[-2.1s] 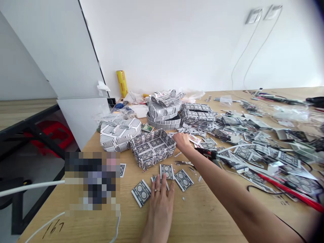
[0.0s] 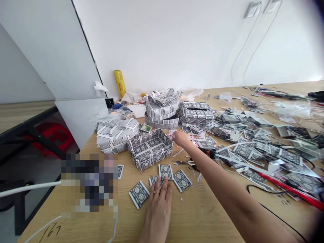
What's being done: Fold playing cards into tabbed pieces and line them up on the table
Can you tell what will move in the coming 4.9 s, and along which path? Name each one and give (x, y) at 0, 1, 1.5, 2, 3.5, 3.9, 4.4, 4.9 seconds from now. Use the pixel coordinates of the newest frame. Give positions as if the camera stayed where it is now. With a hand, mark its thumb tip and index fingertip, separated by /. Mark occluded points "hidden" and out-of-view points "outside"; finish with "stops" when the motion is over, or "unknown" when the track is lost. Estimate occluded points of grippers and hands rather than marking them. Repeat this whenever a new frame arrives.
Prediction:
ten of diamonds playing card: (173, 136) (183, 131) (181, 112) (170, 180) (183, 201) (191, 213) (189, 213) (185, 209)
nine of diamonds playing card: hidden (192, 128) (183, 111) (174, 176) (179, 196) (191, 213) (189, 213) (186, 210)
left hand: (161, 196)/(171, 183) (168, 183)/(170, 178) (167, 183)/(169, 180) (166, 183)/(167, 175) (178, 189)/(180, 190) (185, 206)/(182, 199) (178, 210)/(181, 192) (177, 220)/(184, 209)
right hand: (173, 138)/(175, 134) (188, 129)/(187, 131) (182, 127)/(188, 115) (173, 172)/(174, 174) (179, 191)/(186, 196) (187, 202)/(193, 207) (187, 201)/(190, 201) (191, 208)/(188, 203)

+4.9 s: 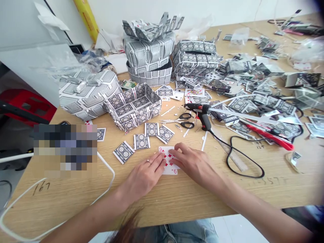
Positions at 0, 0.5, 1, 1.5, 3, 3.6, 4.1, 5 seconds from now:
nine of diamonds playing card: (168, 161) (167, 159) (166, 159) (166, 159) (166, 155) stops
left hand: (159, 169)/(166, 160) (161, 167)/(165, 160) (161, 168)/(167, 162) (160, 171)/(165, 165) (161, 165)/(159, 168) (161, 163)/(160, 165) (160, 162)/(159, 161) (161, 167)/(163, 160)
right hand: (173, 159)/(172, 155) (177, 167)/(171, 159) (176, 174)/(175, 178) (179, 180)/(171, 172) (175, 165)/(177, 167) (172, 165)/(173, 168) (173, 165)/(172, 169) (172, 165)/(173, 167)

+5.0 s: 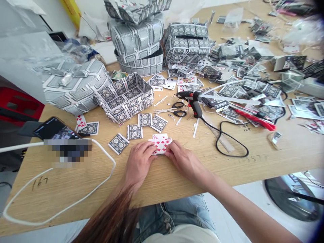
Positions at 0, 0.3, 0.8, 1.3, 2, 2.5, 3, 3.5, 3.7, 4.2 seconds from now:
left hand: (156, 154)/(157, 148) (155, 154)/(157, 152) (155, 155)/(158, 154) (155, 155)/(159, 155) (155, 154)/(155, 153) (154, 153)/(154, 155) (154, 153)/(154, 155) (153, 154)/(153, 155) stops
right hand: (166, 152)/(167, 154) (166, 159)/(167, 159) (172, 161)/(166, 160) (171, 160)/(164, 158) (167, 153)/(166, 157) (168, 153)/(169, 156) (165, 154)/(166, 156) (164, 152)/(164, 156) stops

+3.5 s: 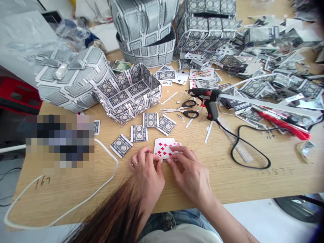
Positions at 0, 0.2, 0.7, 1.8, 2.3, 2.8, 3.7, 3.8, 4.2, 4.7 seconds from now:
ten of diamonds playing card: (167, 150) (167, 150) (167, 149) (164, 152) (163, 150) (170, 160) (169, 172) (167, 172) (158, 161) (156, 161)
nine of diamonds playing card: (166, 148) (165, 147) (166, 148) (163, 151) (164, 151) (172, 162) (174, 172) (172, 172) (160, 163) (158, 160)
left hand: (158, 159)/(158, 161) (158, 159)/(157, 161) (160, 157)/(157, 161) (156, 157)/(148, 149) (156, 156)/(148, 144) (160, 159)/(161, 158) (160, 163)/(162, 162) (157, 160)/(159, 160) (149, 151)/(153, 152) (159, 171)/(154, 152)
right hand: (170, 158)/(171, 162) (171, 158)/(171, 163) (170, 157)/(173, 155) (168, 150)/(169, 148) (167, 152)/(167, 144) (164, 168)/(174, 159) (166, 154)/(169, 155) (168, 154)/(168, 153) (173, 177)/(164, 171) (170, 175)/(163, 169)

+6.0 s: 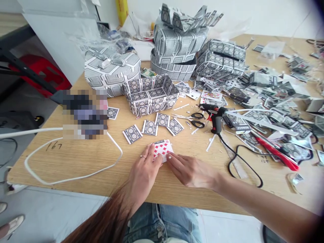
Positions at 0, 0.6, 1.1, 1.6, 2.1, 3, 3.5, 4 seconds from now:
left hand: (161, 162)/(160, 155) (158, 161)/(157, 155) (157, 160)/(159, 155) (157, 161)/(157, 161) (153, 160)/(156, 155) (159, 159)/(162, 160) (156, 156)/(155, 156) (154, 152)/(151, 141)
right hand: (173, 166)/(168, 165) (171, 161)/(172, 165) (172, 156)/(167, 156) (170, 160)/(169, 159) (174, 160)/(169, 158) (173, 156)/(168, 157) (169, 150)/(168, 153) (170, 150)/(166, 139)

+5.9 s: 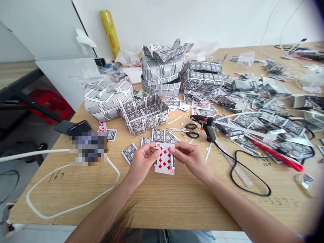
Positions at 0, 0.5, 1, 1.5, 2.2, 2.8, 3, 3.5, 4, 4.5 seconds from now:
ten of diamonds playing card: (165, 159) (166, 165) (167, 165) (168, 164) (170, 166) (163, 162) (165, 162) (166, 164) (167, 165) (170, 155)
nine of diamonds playing card: (165, 159) (166, 165) (168, 164) (168, 163) (170, 164) (163, 161) (165, 161) (166, 163) (167, 163) (170, 154)
left hand: (162, 151)/(162, 149) (162, 152)/(160, 154) (163, 152)/(160, 153) (163, 152)/(164, 150) (161, 152)/(164, 152) (163, 152)/(162, 145) (163, 154)/(164, 147) (165, 155)/(164, 158) (163, 154)/(165, 157) (165, 153)/(171, 154)
right hand: (170, 150)/(168, 152) (170, 153)/(164, 150) (172, 154)/(164, 150) (172, 153)/(164, 150) (172, 152)/(166, 154) (168, 154)/(166, 155) (168, 155)/(168, 159) (169, 157)/(170, 162) (170, 152)/(174, 161) (176, 144)/(181, 156)

